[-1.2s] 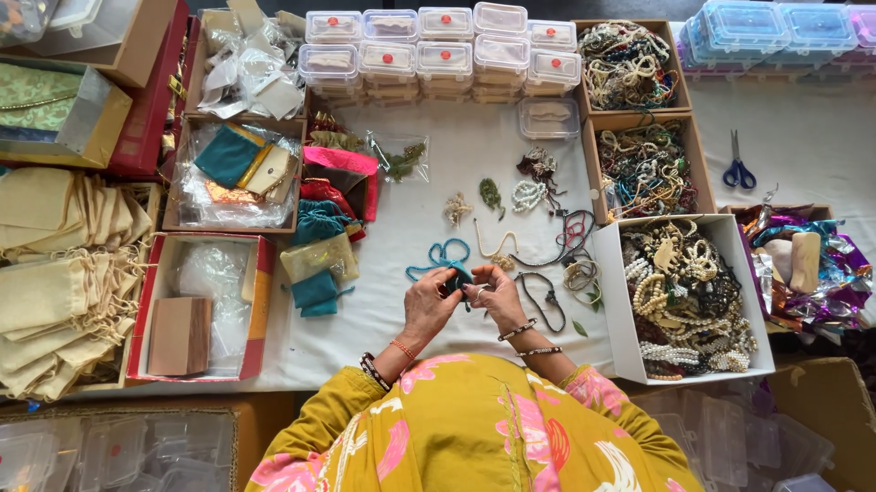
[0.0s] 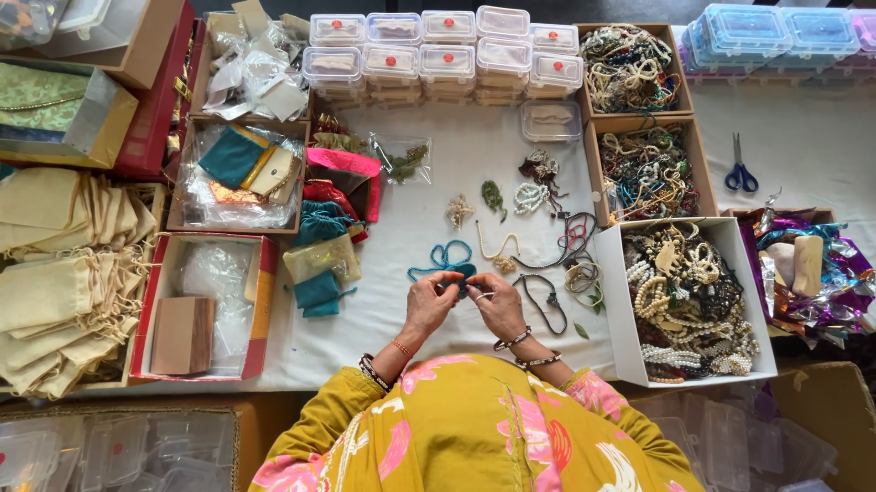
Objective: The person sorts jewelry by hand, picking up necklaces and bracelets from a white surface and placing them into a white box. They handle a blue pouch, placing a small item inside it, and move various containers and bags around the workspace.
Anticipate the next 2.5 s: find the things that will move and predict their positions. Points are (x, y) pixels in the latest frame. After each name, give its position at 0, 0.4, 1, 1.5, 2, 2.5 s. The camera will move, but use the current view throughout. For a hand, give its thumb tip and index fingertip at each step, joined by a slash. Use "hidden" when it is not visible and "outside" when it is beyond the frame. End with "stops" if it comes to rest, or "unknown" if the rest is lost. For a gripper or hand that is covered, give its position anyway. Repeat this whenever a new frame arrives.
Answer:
teal fabric pouch: (461, 279) (464, 293) (457, 286) (459, 296) (452, 299) (314, 277)
left hand: (452, 284)/(456, 273) (457, 299)/(454, 270) (450, 282)/(447, 259) (449, 285)/(453, 276) (442, 287)/(446, 275) (307, 274)/(300, 260)

